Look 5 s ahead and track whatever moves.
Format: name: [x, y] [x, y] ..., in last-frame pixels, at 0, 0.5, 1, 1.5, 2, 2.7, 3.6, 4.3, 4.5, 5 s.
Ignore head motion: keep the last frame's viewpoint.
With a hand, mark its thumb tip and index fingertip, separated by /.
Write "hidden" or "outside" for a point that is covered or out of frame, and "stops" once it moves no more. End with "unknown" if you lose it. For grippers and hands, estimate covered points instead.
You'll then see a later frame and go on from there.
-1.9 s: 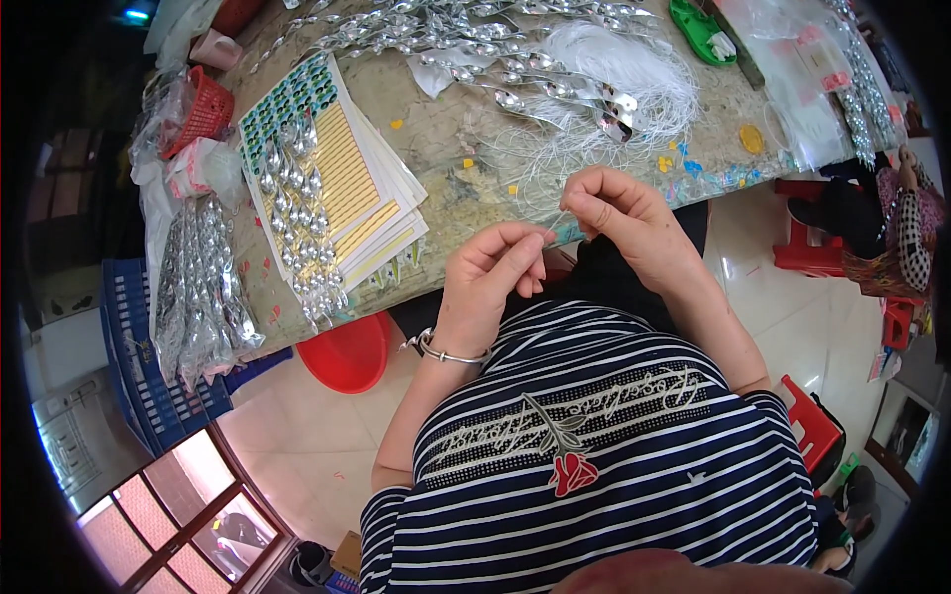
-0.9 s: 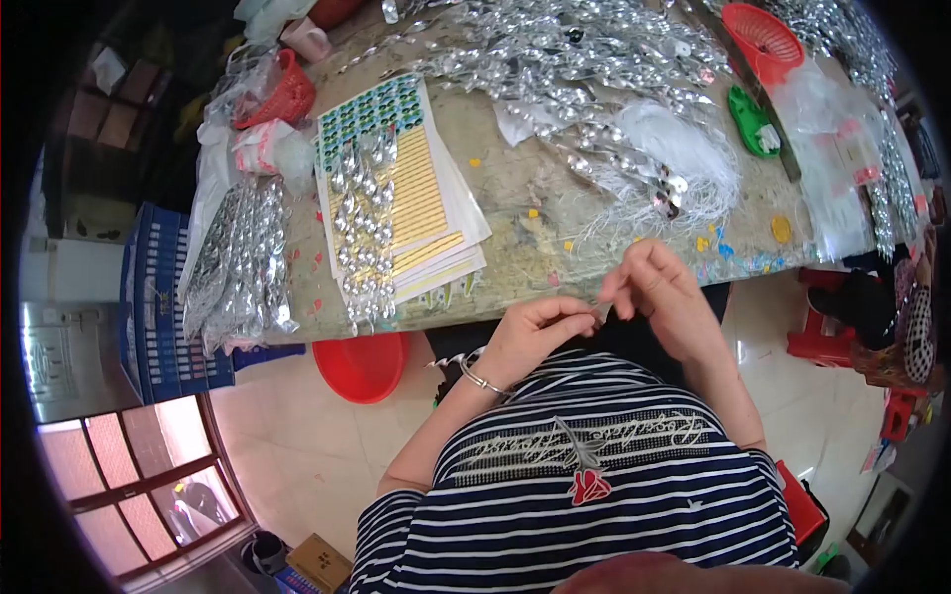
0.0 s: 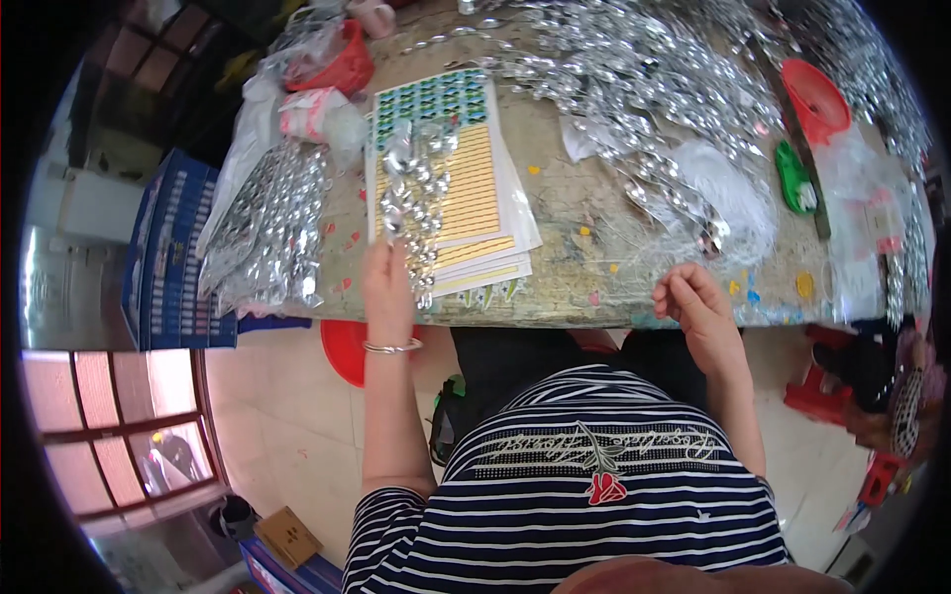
twisted silver foil strip: [395, 215] [395, 195] hidden hidden hidden hidden hidden hidden hidden hidden
twisted silver foil strip: [669, 181] [669, 181] [671, 177] [654, 320] [581, 297] [565, 268] [517, 248] [586, 268] [601, 265] [607, 267]
thin white string: hidden hidden hidden hidden hidden [630, 246] [622, 257] [605, 293] [620, 288] [619, 290]
left hand: [400, 250]/[401, 250] [394, 224]/[387, 203] [521, 258]/[524, 236] [637, 324]/[647, 280] [572, 310]/[580, 304] [563, 283]/[571, 282] [537, 252]/[534, 257] [596, 282]/[597, 283] [592, 279]/[600, 286] [597, 282]/[604, 257]
right hand: [677, 278]/[667, 280] [682, 248]/[674, 246] [725, 198]/[721, 200] [657, 308]/[654, 319] [600, 217]/[605, 210] [646, 211]/[641, 216] [706, 260]/[705, 257] [616, 306]/[608, 300] [637, 291]/[630, 293] [636, 290]/[633, 295]

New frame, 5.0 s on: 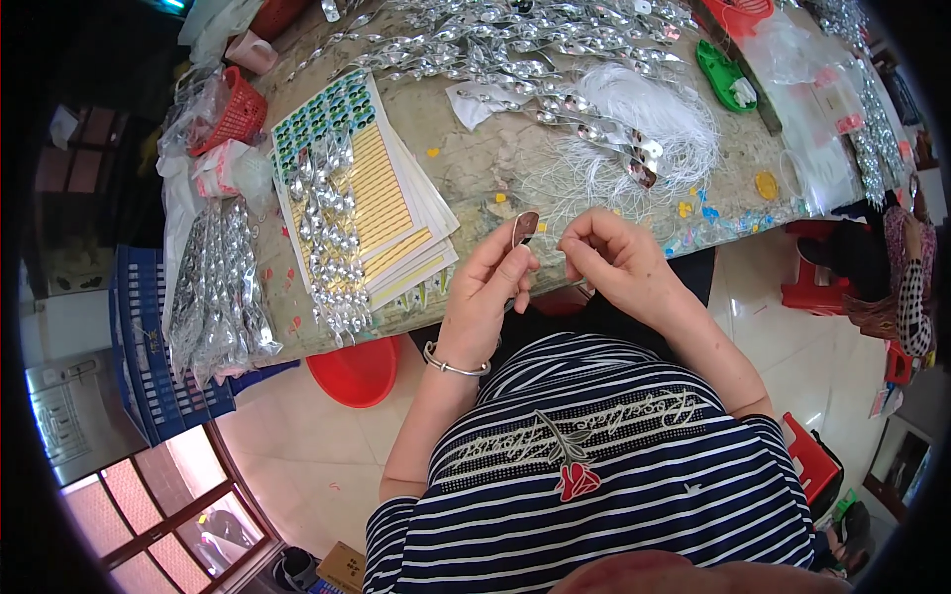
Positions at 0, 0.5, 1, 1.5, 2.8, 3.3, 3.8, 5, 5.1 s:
twisted silver foil strip: [523, 232] [525, 233] [526, 235] [541, 245] [494, 288] [492, 295] [428, 346] stops
thin white string: [550, 249] [551, 244] [550, 246] [551, 237] [538, 276] [566, 251] [551, 244] stops
left hand: [520, 249]/[526, 219] [523, 251]/[528, 220] [530, 257]/[529, 223] [543, 271]/[541, 232] [487, 277]/[491, 270] [486, 287]/[489, 278] [540, 259]/[546, 251] [547, 261]/[556, 257] [552, 265]/[560, 261]
right hand: [568, 246]/[567, 251] [568, 242]/[569, 247] [566, 245]/[567, 250] [561, 248]/[562, 248] [585, 277]/[579, 267] [651, 220]/[647, 219] [568, 243]/[566, 241] stops

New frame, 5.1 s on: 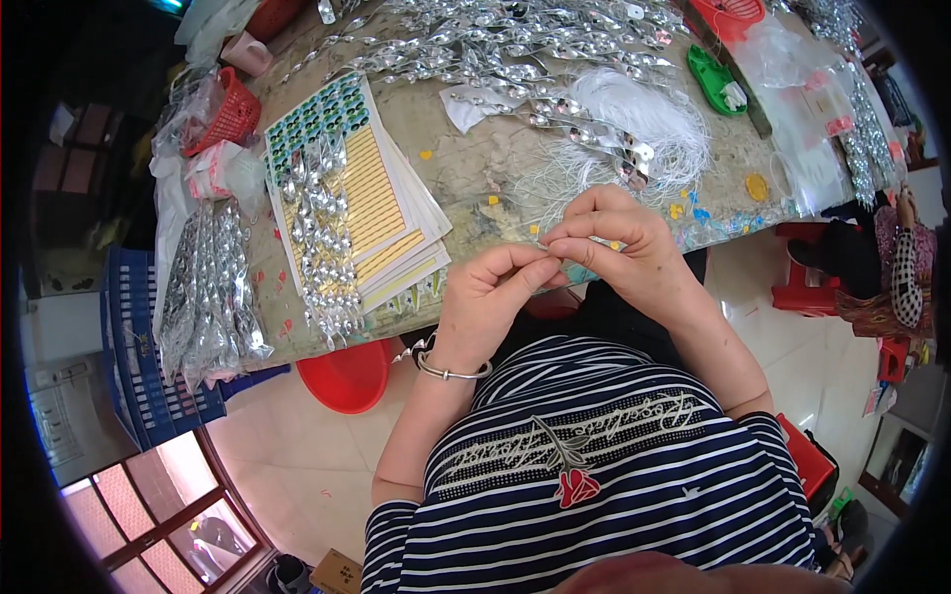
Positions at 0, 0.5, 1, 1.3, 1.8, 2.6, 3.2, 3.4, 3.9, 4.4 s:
twisted silver foil strip: [416, 347] [423, 348] [426, 344] [425, 343] [423, 347] [441, 342] [431, 343] stops
thin white string: [545, 247] [555, 254] [557, 248] [559, 251] [558, 255] [576, 249] [570, 254] stops
right hand: [568, 248]/[557, 241] [567, 251]/[560, 246] [571, 245]/[560, 242] [571, 245]/[560, 245] [568, 244]/[560, 246] [606, 239]/[584, 240] [591, 254]/[571, 242] [598, 236]/[573, 235] [582, 256]/[568, 252] [582, 250]/[576, 251]

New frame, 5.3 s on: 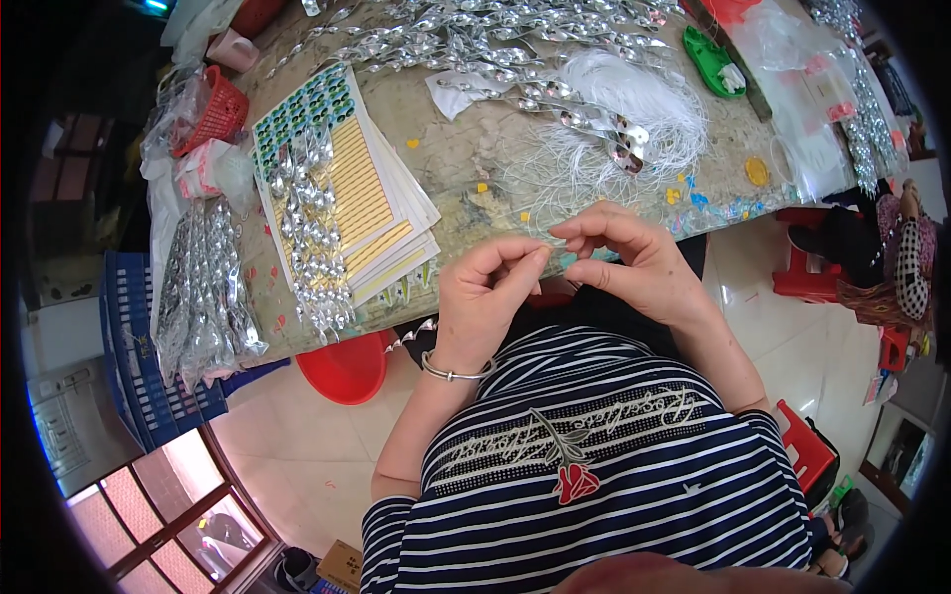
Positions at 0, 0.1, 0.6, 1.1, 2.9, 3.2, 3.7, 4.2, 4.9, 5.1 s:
thin white string: [557, 247] [557, 245] [561, 248] [563, 257] [569, 242] [563, 229] [521, 241] [541, 253] [534, 257] [526, 250]
right hand: [575, 272]/[559, 233] [574, 276]/[557, 235] [572, 270]/[558, 234] [573, 270]/[562, 244] [614, 209]/[609, 223] [593, 219]/[585, 234] [546, 271]/[541, 266] [558, 254]/[559, 251] [541, 249]/[541, 249] [538, 249]/[530, 245]

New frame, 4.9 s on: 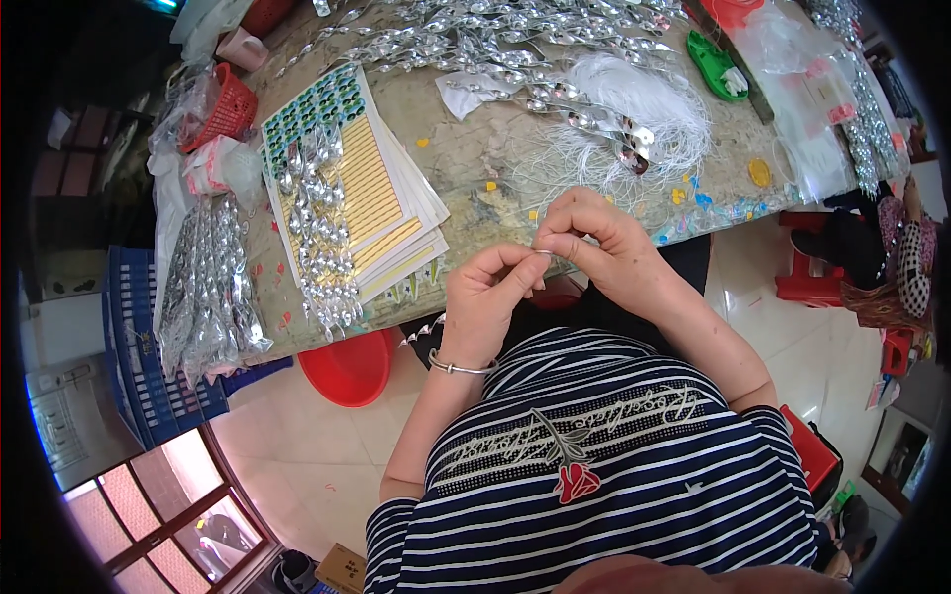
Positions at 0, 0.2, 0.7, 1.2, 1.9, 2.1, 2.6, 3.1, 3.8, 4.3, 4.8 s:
twisted silver foil strip: [426, 330] [425, 329] [426, 327] [426, 328] [425, 327] [424, 326] [421, 331] [423, 330] [426, 333] [518, 318] [309, 240]
thin white string: [544, 252] [536, 246] [541, 248] [548, 248] [543, 246] [547, 247] [548, 245] [588, 254] [571, 278] [605, 237] hidden
left hand: [537, 260]/[540, 262] [536, 261]/[539, 262] [535, 262]/[535, 259] [543, 263]/[542, 255] [537, 258]/[539, 254] [544, 263]/[545, 255] [540, 264]/[542, 255] [550, 276]/[556, 274] [552, 289]/[555, 291] [512, 338]/[515, 328] [327, 273]/[332, 268]
right hand: [551, 244]/[551, 244] [548, 244]/[540, 241] [559, 257]/[556, 247] [564, 253]/[568, 242] [558, 250]/[556, 246] [562, 248]/[559, 245] [563, 246]/[560, 240] [623, 183]/[622, 199] [596, 277]/[597, 276] [648, 205]/[644, 213] [624, 178]/[617, 178]

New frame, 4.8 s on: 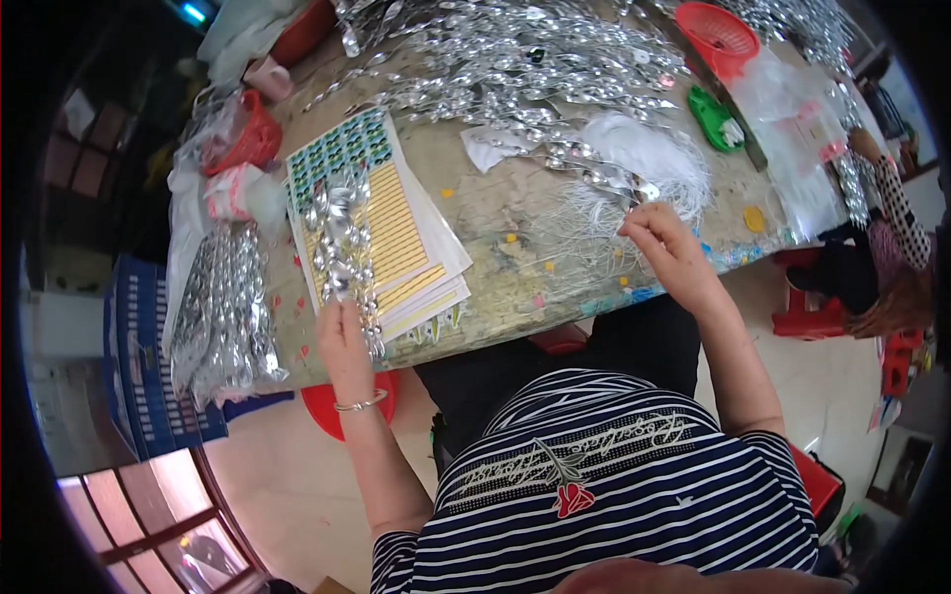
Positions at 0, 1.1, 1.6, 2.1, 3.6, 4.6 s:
twisted silver foil strip: [337, 275] [329, 233] hidden hidden hidden hidden
twisted silver foil strip: [588, 175] [599, 152] [589, 288] [515, 295] [540, 266] [541, 268]
thin white string: hidden hidden hidden [550, 235] [563, 257] [566, 260]
left hand: [353, 308]/[358, 304] [326, 263]/[305, 244] [574, 302]/[579, 274] [515, 308]/[523, 300] [548, 289]/[539, 250] [551, 293]/[541, 252]
right hand: [637, 232]/[630, 232] [668, 166]/[668, 164] [601, 271]/[594, 270] [550, 241]/[552, 233] [583, 263]/[584, 253] [585, 266]/[585, 256]

